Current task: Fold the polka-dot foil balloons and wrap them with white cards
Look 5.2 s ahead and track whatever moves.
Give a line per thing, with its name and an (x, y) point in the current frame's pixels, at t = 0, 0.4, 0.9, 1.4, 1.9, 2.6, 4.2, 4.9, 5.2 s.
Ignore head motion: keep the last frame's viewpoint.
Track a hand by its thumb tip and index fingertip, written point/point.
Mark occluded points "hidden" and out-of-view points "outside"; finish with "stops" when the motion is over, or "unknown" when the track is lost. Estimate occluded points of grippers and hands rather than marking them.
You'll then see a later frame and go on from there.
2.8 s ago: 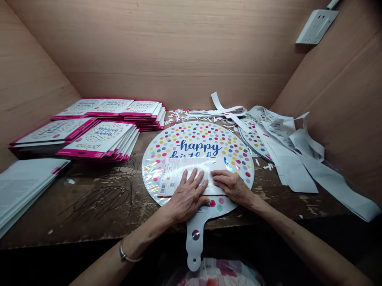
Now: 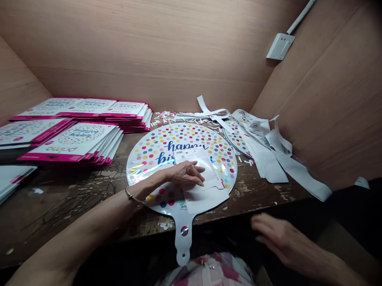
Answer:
white and pink card sleeve: (200, 184) (201, 179) (200, 177) (197, 197) (201, 191) (179, 229) (115, 108) (122, 108) (122, 108)
polka-dot foil balloon: (182, 159) (182, 159) (182, 159) (182, 159) (182, 159) (182, 159) (182, 159) (185, 167) (185, 166)
left hand: (203, 185)/(202, 189) (203, 229)/(199, 202) (195, 195)/(197, 195) (196, 246)/(202, 223) (197, 177)/(188, 198) (179, 177)/(167, 185) (124, 113)/(128, 116) (179, 181)/(184, 179) (174, 193)/(179, 190)
right hand: (262, 236)/(253, 233) (221, 213)/(214, 202) (215, 188)/(217, 190) (218, 232)/(207, 223) (222, 178)/(203, 171) (192, 176)/(180, 180) (198, 195)/(190, 187) (184, 194)/(188, 202) (184, 181)/(194, 188)

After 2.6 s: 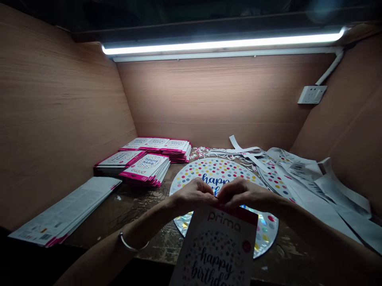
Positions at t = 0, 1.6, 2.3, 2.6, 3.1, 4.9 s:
white and pink card sleeve: (218, 250) (173, 143) (176, 143) stops
polka-dot foil balloon: (220, 189) (220, 189) (220, 197) (221, 197) (221, 196) (216, 176)
left hand: (219, 202)/(209, 208) (178, 147)/(179, 149) (214, 210)/(219, 210) (209, 222)/(213, 220) (208, 211)/(209, 220) (208, 240)/(213, 241)
right hand: (229, 205)/(219, 207) (232, 231)/(225, 220) (218, 226)/(222, 236) (219, 212)/(228, 222) (220, 211)/(226, 221) (223, 169)/(225, 167)

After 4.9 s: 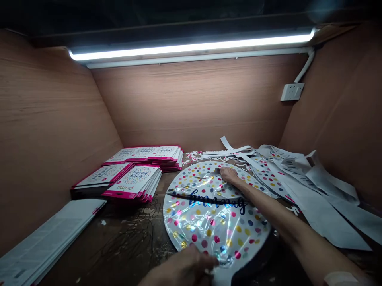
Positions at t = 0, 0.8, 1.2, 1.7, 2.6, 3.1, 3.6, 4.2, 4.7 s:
polka-dot foil balloon: (212, 184) (217, 184) (217, 184) (219, 183) (230, 110) (244, 206) (234, 222) (222, 215) (236, 195)
left hand: (210, 262)/(215, 261) (185, 186)/(184, 182) (176, 187)/(173, 192) (180, 185)/(177, 183) (170, 125)/(168, 128) (198, 203)/(202, 192) (258, 284)/(256, 267) (227, 240)/(230, 230) (207, 229)/(207, 228)
right hand: (218, 174)/(220, 171) (262, 199)/(258, 189) (261, 192)/(263, 195) (265, 195)/(263, 191) (301, 128)/(298, 126) (324, 268)/(310, 259) (224, 197)/(220, 202) (187, 205)/(188, 201) (271, 235)/(258, 230)

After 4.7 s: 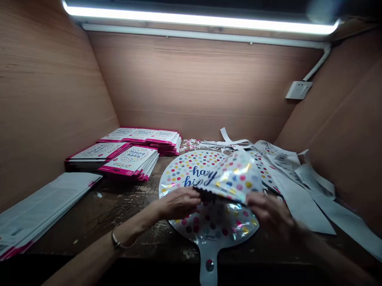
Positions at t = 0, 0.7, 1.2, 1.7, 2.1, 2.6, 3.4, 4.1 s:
polka-dot foil balloon: (232, 180) (240, 210) (231, 210) (229, 201) (228, 195) (233, 183) (240, 196) (238, 181)
left hand: (201, 206)/(200, 206) (227, 227)/(228, 202) (239, 274)/(246, 239) (209, 196)/(212, 200) (225, 187)/(223, 186) (224, 178)/(220, 180) (226, 198)/(229, 198) (243, 184)/(242, 175)
right hand: (259, 213)/(248, 209) (224, 209)/(213, 200) (234, 183)/(229, 174) (249, 182)/(243, 168) (232, 215)/(219, 211) (243, 186)/(241, 185) (248, 202)/(240, 200) (244, 181)/(245, 183)

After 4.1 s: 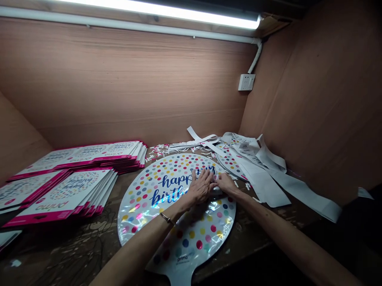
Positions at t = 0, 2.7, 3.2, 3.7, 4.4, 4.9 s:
polka-dot foil balloon: (210, 184) hidden (256, 174) (244, 190) (248, 189) (250, 190)
white and pink card sleeve: (6, 238) hidden hidden (190, 204) (191, 202) (188, 208)

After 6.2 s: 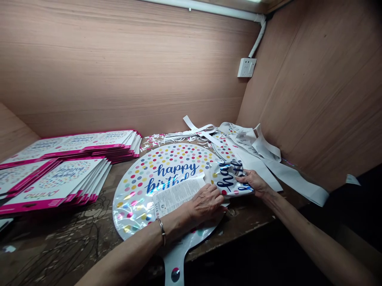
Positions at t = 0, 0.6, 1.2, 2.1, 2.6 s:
polka-dot foil balloon: (230, 179) (230, 188) (224, 188) hidden hidden
left hand: (228, 211)/(218, 204) (222, 214)/(219, 215) (223, 213)/(224, 213) (173, 202)/(175, 187) (163, 194)/(165, 180)
right hand: (234, 178)/(233, 174) (232, 186)/(231, 181) (216, 207)/(206, 201) (191, 209)/(184, 207) unknown

